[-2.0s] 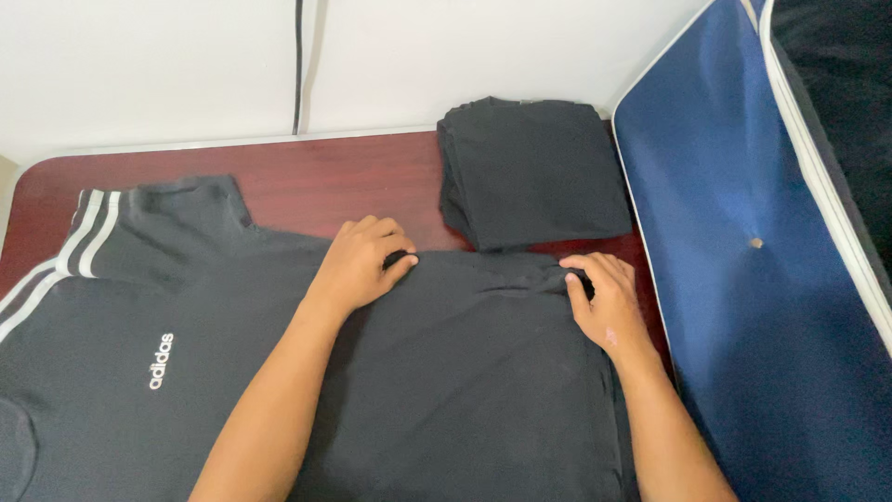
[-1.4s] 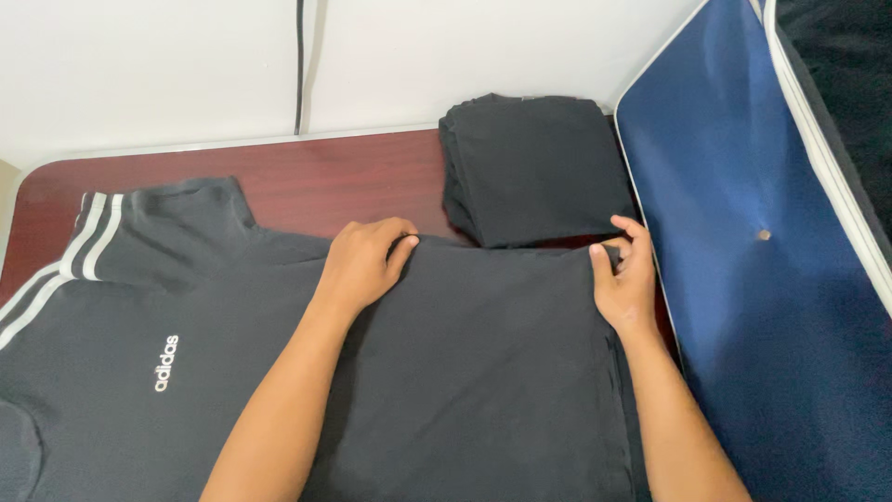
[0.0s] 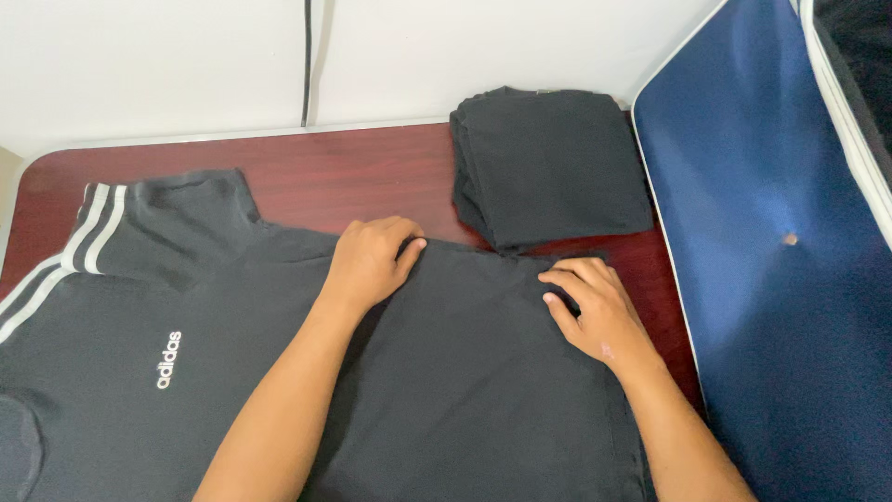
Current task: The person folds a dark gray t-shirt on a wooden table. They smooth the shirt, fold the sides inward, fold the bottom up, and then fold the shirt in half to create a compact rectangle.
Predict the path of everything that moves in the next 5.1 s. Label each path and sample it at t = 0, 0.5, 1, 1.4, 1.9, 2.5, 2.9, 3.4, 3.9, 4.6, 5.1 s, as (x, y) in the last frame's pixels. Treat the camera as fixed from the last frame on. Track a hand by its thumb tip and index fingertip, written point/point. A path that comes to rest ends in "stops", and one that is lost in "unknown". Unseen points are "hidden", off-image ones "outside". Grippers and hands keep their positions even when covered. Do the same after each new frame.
dark gray Adidas t-shirt with white stripes: (337, 397) (328, 391) (336, 406) (335, 410) (343, 426) (319, 437) (319, 426) (314, 433) (307, 433) (310, 427) (303, 413)
left hand: (422, 240)/(414, 241) (422, 236)/(415, 235) (422, 229)/(413, 230) (420, 236)/(413, 237) (428, 239)/(425, 221) (253, 262)/(201, 216) (252, 253)/(200, 206) (199, 259)/(142, 214) (262, 351)/(224, 295) (265, 358)/(224, 295) (269, 350)/(218, 289)
right hand: (545, 296)/(542, 276) (533, 311)/(548, 260) (532, 308)/(552, 255) (540, 305)/(560, 250) (543, 315)/(573, 259) (540, 335)/(557, 274) (528, 323)/(546, 265) (555, 323)/(590, 271) (520, 396)/(530, 329) (517, 400)/(527, 331) (530, 385)/(539, 320)

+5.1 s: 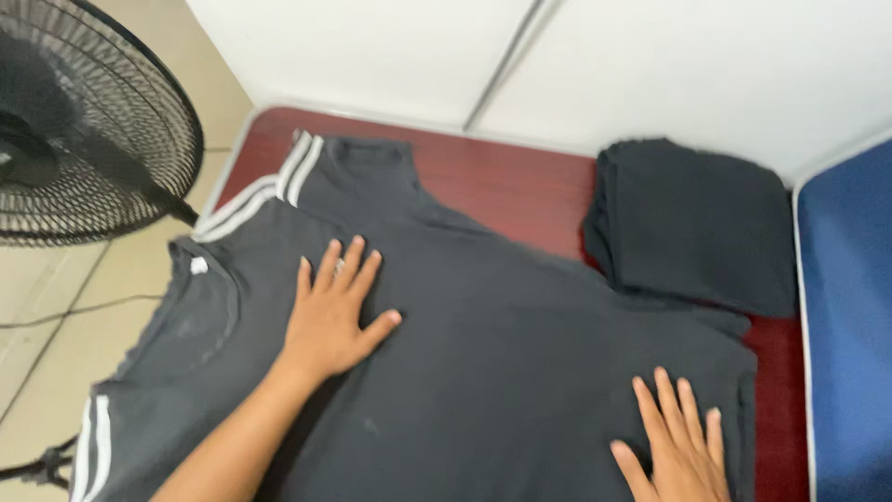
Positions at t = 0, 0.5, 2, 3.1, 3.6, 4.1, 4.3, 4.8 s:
left hand: (396, 321)/(372, 257) (397, 318)/(375, 255) (403, 297)/(380, 235) (459, 252)/(443, 200) (461, 246)/(438, 191) (466, 242)/(444, 186) (469, 250)/(448, 198) (312, 253)/(282, 196)
right hand: (618, 440)/(644, 378) (618, 457)/(648, 405) (621, 391)/(649, 335) (669, 357)/(704, 324) (629, 452)/(627, 415) unknown

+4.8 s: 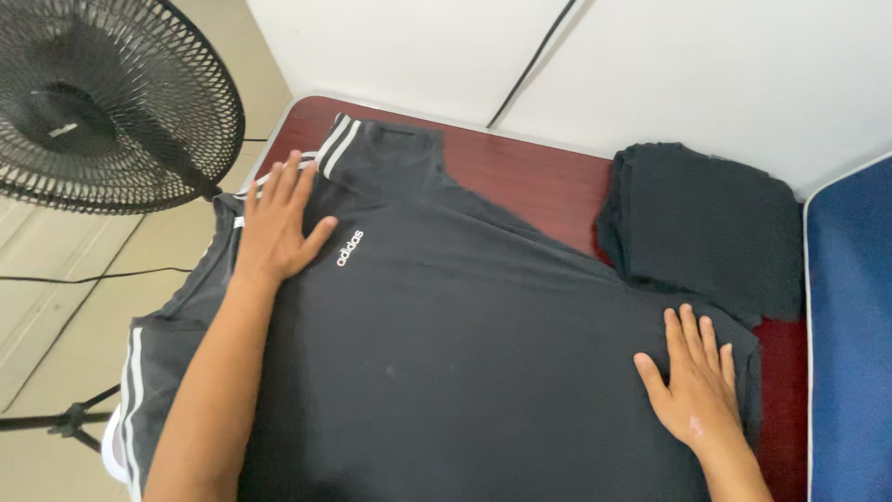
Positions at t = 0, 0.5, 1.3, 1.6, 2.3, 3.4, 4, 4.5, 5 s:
dark gray Adidas t-shirt with white stripes: (425, 360) (425, 360) (435, 353) (433, 367) (424, 368) (434, 367) (434, 358) (426, 357) (420, 337)
left hand: (335, 218)/(311, 161) (170, 414)/(68, 390) outside/(154, 461) (148, 454)/(90, 433) (544, 301)/(551, 248) (551, 277)/(551, 223) (545, 253)/(544, 200) (496, 253)/(497, 203) (392, 153)/(388, 123)
right hand: (639, 351)/(674, 310) (618, 419)/(643, 361) (635, 397)/(665, 346) (632, 406)/(658, 354) (631, 427)/(668, 373) (635, 387)/(676, 337) (618, 354)/(657, 308) (640, 389)/(680, 342) (679, 346)/(711, 316)

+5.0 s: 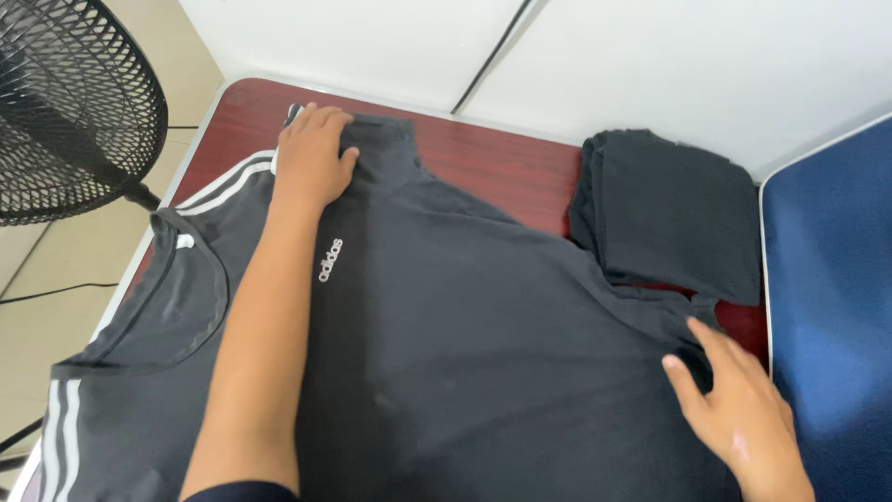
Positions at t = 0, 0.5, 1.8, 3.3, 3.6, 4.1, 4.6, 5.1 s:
dark gray Adidas t-shirt with white stripes: (397, 365) (389, 355) (384, 462) (397, 442) (394, 449) (384, 448) (390, 416) (396, 411)
left hand: (354, 153)/(348, 119) (364, 136)/(357, 119) (171, 283)/(135, 302) (184, 215)/(146, 218) (257, 278)/(212, 224) (287, 286)/(243, 232) (294, 255)/(252, 206) (286, 246)/(237, 199)
right hand: (668, 360)/(696, 325) (670, 325)/(686, 311) (617, 418)/(624, 387) (596, 411)/(621, 351) (594, 406)/(619, 347) (589, 406)/(616, 347) (586, 375)/(615, 315) (601, 372)/(633, 316)

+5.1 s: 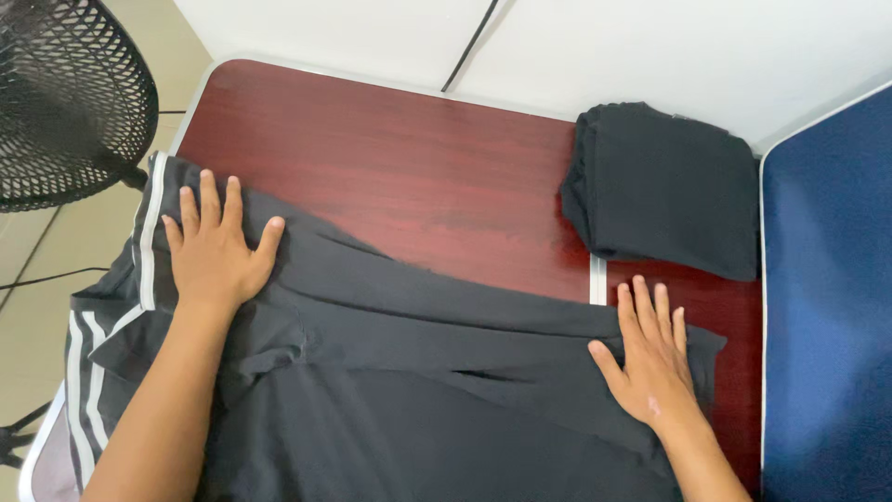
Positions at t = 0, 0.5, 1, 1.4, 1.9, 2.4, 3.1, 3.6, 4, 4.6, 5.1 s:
dark gray Adidas t-shirt with white stripes: (393, 381) (394, 405) (385, 416) (394, 390) (447, 405) (442, 400) (410, 417) (391, 413) (392, 401) (386, 388) (386, 388)
left hand: (280, 222)/(229, 176) (317, 276)/(295, 231) (517, 441)/(515, 418) (523, 501)/(509, 475) (694, 435)/(737, 426) (724, 406)/(733, 402) (530, 345)/(532, 308) (257, 274)/(210, 214) (252, 276)/(206, 214) (317, 284)/(287, 227) (263, 265)/(224, 212)
right hand: (594, 340)/(626, 285) (608, 443)/(620, 406) (615, 489)/(630, 480) outside (694, 480)/(727, 498) outside (667, 472)/(690, 431) (605, 392)/(633, 336) (605, 395)/(634, 337) (609, 388)/(656, 334) (628, 379)/(664, 338)

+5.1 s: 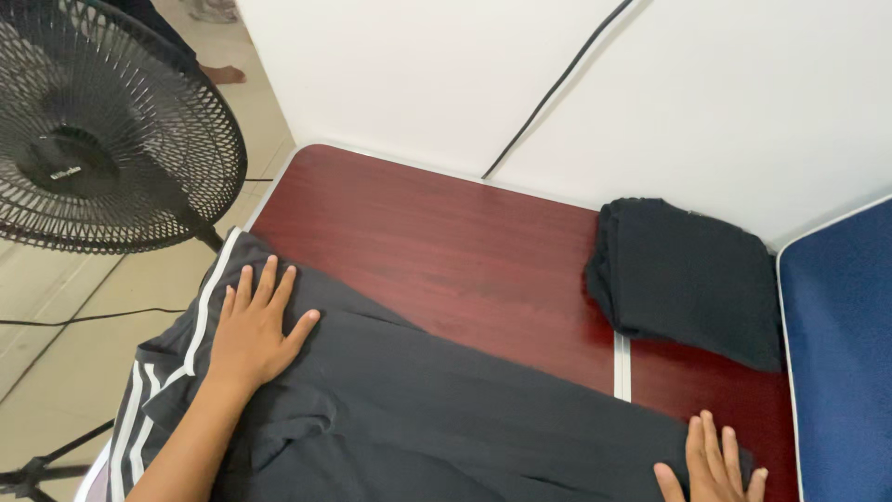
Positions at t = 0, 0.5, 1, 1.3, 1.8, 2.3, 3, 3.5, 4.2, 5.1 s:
dark gray Adidas t-shirt with white stripes: (418, 435) (418, 435) (414, 425) (414, 425) (425, 416) (428, 424) (424, 419) (423, 411) stops
left hand: (315, 314)/(289, 266) (313, 311)/(285, 264) (312, 310)/(286, 264) (312, 307)/(285, 261) (322, 279)/(293, 235) (328, 269)/(305, 228) (327, 277)/(308, 239) (330, 277)/(312, 236) (328, 278)/(309, 234) (329, 266)/(311, 224)
right hand: (657, 459)/(693, 416) (640, 456)/(657, 423) (627, 425)/(648, 395) (613, 437)/(632, 401) (609, 422)/(633, 370) (612, 411)/(631, 357) (612, 409)/(629, 357) (608, 412)/(629, 360) (605, 408)/(626, 360) (613, 410)/(645, 367)

